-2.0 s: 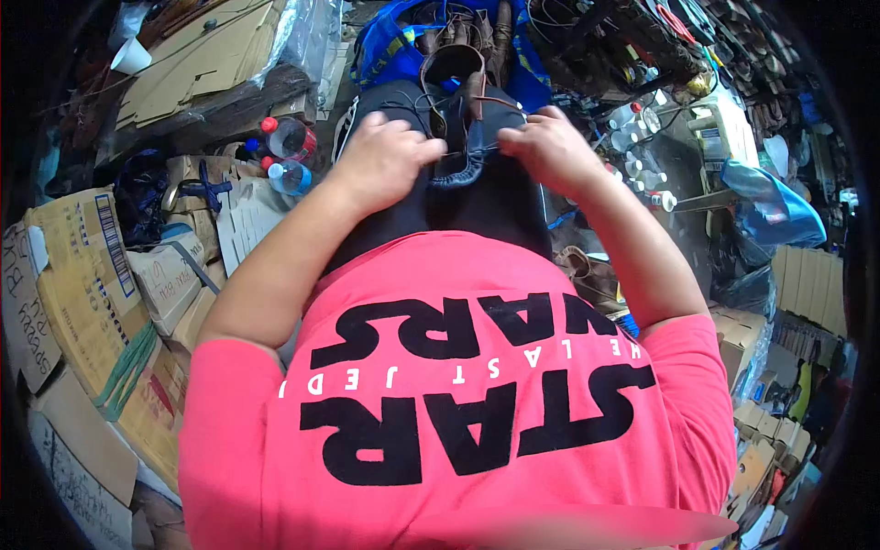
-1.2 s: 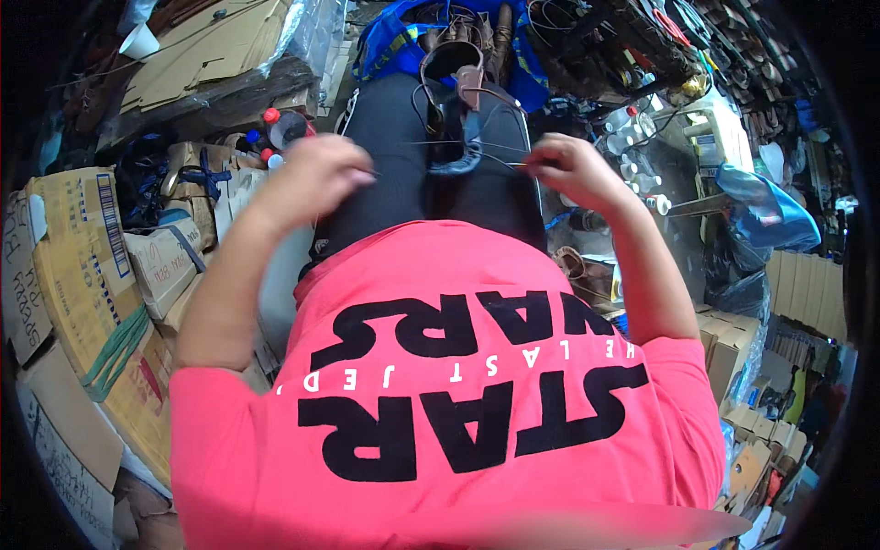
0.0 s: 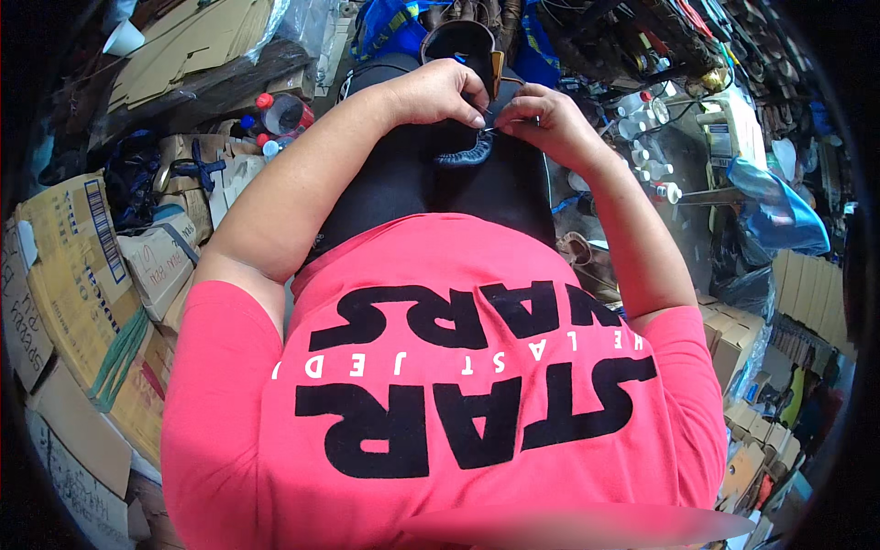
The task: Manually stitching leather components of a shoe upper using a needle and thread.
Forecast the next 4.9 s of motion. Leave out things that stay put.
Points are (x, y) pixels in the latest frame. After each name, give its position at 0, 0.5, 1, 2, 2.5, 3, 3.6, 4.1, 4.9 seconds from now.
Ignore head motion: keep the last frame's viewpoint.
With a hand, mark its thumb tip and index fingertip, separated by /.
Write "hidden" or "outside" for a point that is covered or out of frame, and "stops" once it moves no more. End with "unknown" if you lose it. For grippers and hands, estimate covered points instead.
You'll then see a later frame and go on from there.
dark stitching thread: (491, 129) hidden hidden (501, 133) (528, 138) hidden hidden hidden hidden
left hand: (477, 127)/(478, 113) (466, 132)/(486, 122) (472, 120)/(482, 94) (360, 42)/(347, 87) (338, 50)/(342, 46) (483, 115)/(485, 88) (476, 111)/(487, 100) (481, 113)/(491, 104) (473, 119)/(485, 100)
right hand: (510, 130)/(501, 121) (513, 143)/(498, 135) (496, 132)/(489, 128) (557, 159)/(577, 173) (635, 144)/(646, 132) (504, 149)/(526, 145) (523, 142)/(506, 127) (522, 130)/(502, 121) (515, 128)/(500, 118)

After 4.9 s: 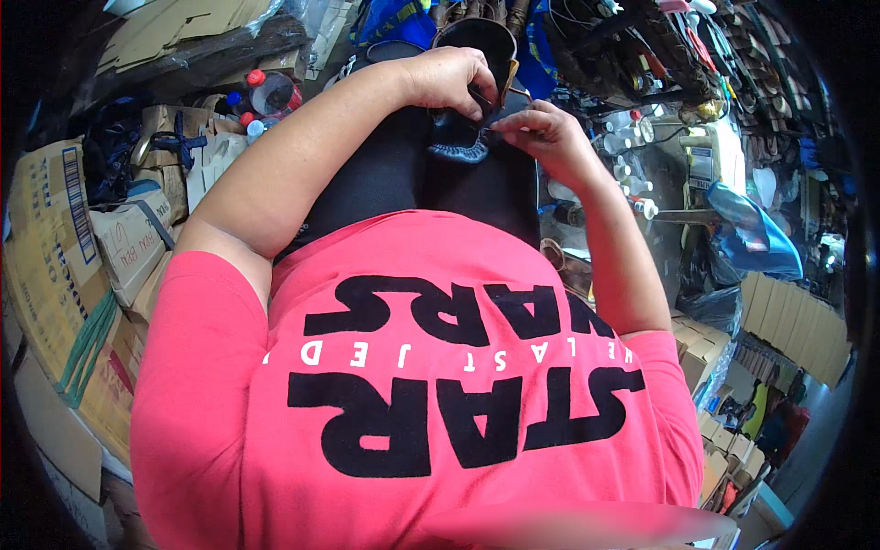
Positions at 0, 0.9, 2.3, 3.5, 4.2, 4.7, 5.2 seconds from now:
left hand: (471, 121)/(486, 103) (470, 98)/(481, 77) (438, 123)/(453, 118) (452, 130)/(459, 125) (443, 130)/(447, 117) (453, 119)/(454, 113) (461, 130)/(457, 114)
right hand: (512, 135)/(499, 123) (496, 143)/(493, 129) (514, 140)/(493, 130) (509, 147)/(489, 130) (499, 150)/(489, 129) (502, 150)/(489, 129) (492, 140)/(486, 121)

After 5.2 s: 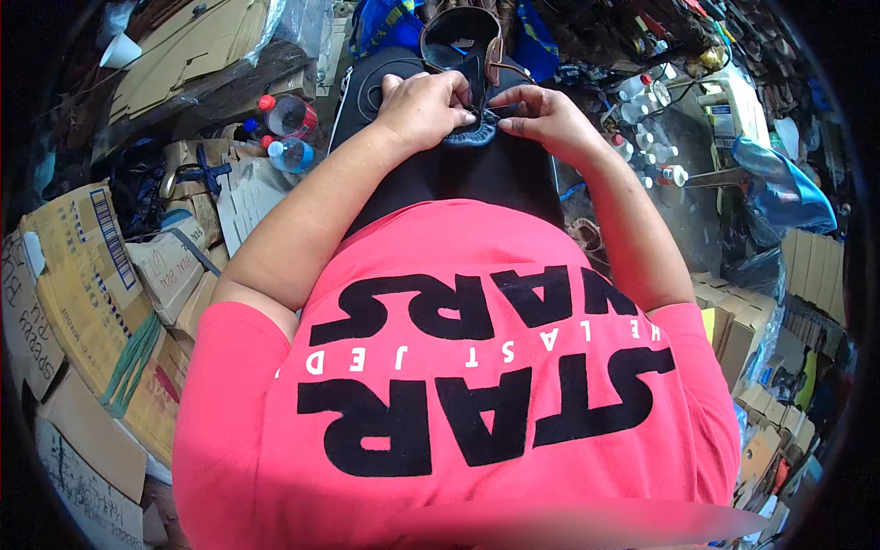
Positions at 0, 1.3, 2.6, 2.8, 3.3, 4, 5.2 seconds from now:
dark stitching thread: (487, 113) (520, 105) (502, 112) (494, 117) (502, 117) (523, 102) hidden
thin metal sewing needle: (491, 113) (546, 82) (572, 120) (576, 47) (644, 153) hidden (494, 117)
left hand: (468, 118)/(461, 104) (472, 116)/(470, 110) (322, 124)/(333, 115) (352, 77)/(353, 74) (218, 150)/(212, 142) (482, 103)/(481, 68) (476, 114)/(482, 106)
right hand: (500, 123)/(492, 106) (551, 78)/(553, 71) (590, 128)/(587, 124) (607, 54)/(590, 50) (652, 171)/(652, 166) (605, 136)/(607, 136) (509, 126)/(504, 117)

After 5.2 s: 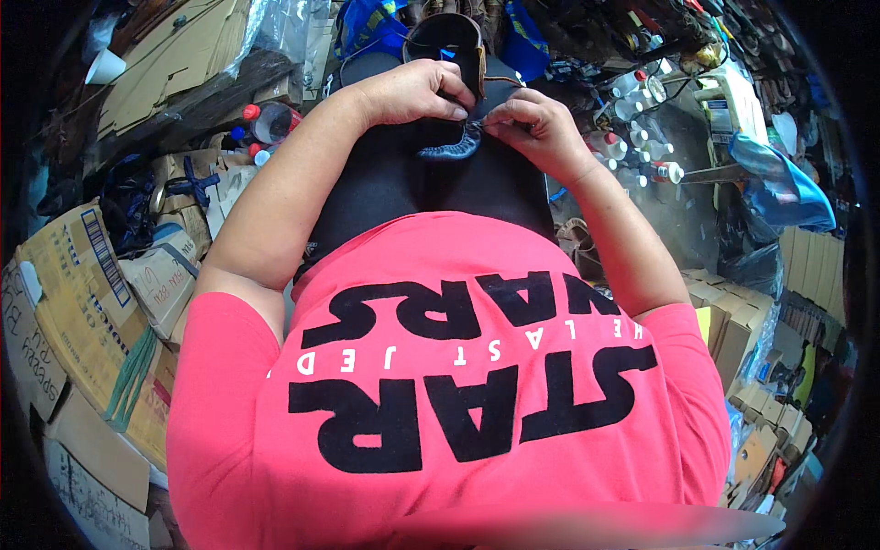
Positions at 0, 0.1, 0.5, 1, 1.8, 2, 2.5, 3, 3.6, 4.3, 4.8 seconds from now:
left hand: (460, 120)/(467, 111) (461, 122)/(469, 113) (457, 123)/(472, 114) (462, 122)/(469, 115) (460, 121)/(470, 114) (465, 120)/(467, 111) (464, 119)/(466, 110) (456, 122)/(471, 115) (451, 113)/(464, 92) (338, 51)/(354, 86) (300, 51)/(294, 93)
right hand: (494, 131)/(489, 122) (495, 131)/(489, 123) (493, 139)/(480, 130) (493, 130)/(487, 125) (499, 132)/(489, 125) (505, 129)/(498, 121) (494, 129)/(486, 122) (495, 132)/(480, 123) (476, 127)/(471, 117) (592, 134)/(583, 128) (575, 156)/(587, 169)

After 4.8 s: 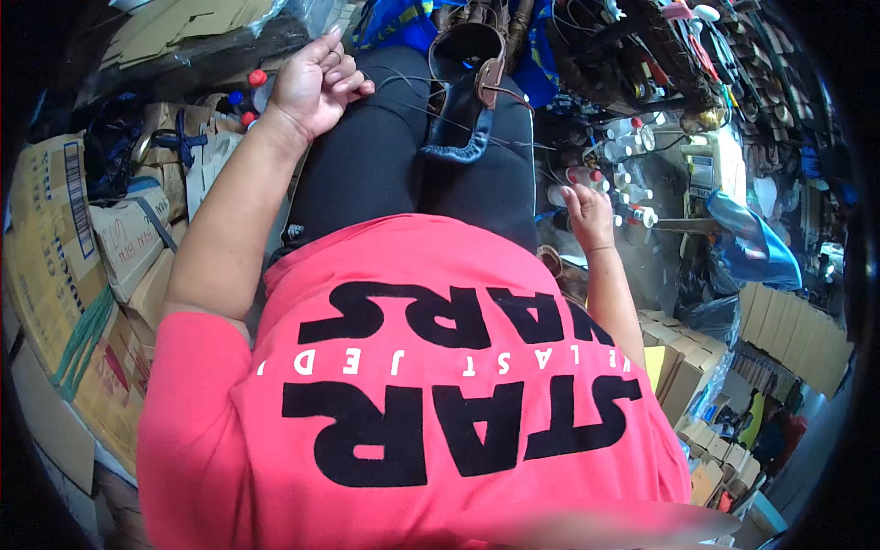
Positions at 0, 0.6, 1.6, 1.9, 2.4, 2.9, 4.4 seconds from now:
dark stitching thread: (509, 143) hidden hidden hidden hidden (468, 124) (473, 130)
thin metal sewing needle: hidden hidden (498, 131) (495, 130) (487, 129) (479, 129) (478, 128)
left hand: (337, 22)/(319, 63) (494, 114)/(497, 71) (488, 116)/(500, 109) (489, 117)/(500, 111) (473, 113)/(491, 94) (412, 120)/(425, 114) (450, 134)/(461, 124)
right hand: (565, 188)/(573, 201) (497, 138)/(517, 138) (519, 144)/(508, 130) (516, 138)/(508, 126) (501, 140)/(499, 129) (504, 161)/(490, 137) (503, 145)/(488, 126)

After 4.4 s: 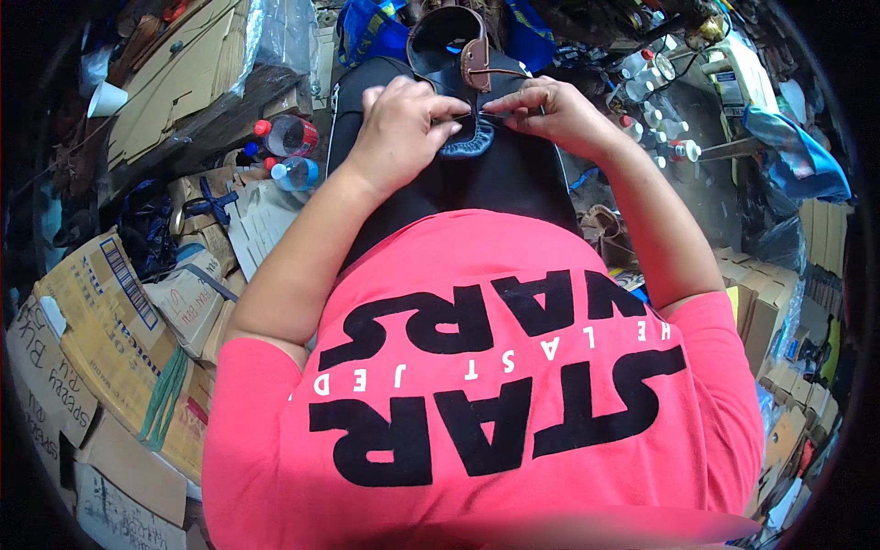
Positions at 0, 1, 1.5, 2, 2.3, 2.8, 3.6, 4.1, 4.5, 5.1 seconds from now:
dark stitching thread: (476, 115) (477, 119) (513, 119) (505, 117) (500, 116) (489, 131) (498, 112) (498, 119) hidden hidden
thin metal sewing needle: (481, 111) (486, 116) (537, 86) (558, 101) (568, 109) (513, 135) (498, 102) (494, 113) (486, 116) hidden
left hand: (454, 127)/(462, 114) (455, 124)/(448, 120) (457, 118)/(459, 118) (450, 122)/(451, 118) (339, 153)/(346, 148) (417, 165)/(409, 167) (474, 103)/(467, 63) (477, 110)/(487, 91) (467, 119)/(485, 106) (470, 104)/(475, 76)
right hand: (511, 121)/(490, 107) (494, 119)/(503, 115) (542, 100)/(550, 98) (508, 118)/(509, 115) (585, 112)/(581, 109) (534, 130)/(537, 137) (519, 104)/(513, 97) (508, 120)/(502, 111) (515, 126)/(500, 119) (499, 114)/(493, 109)

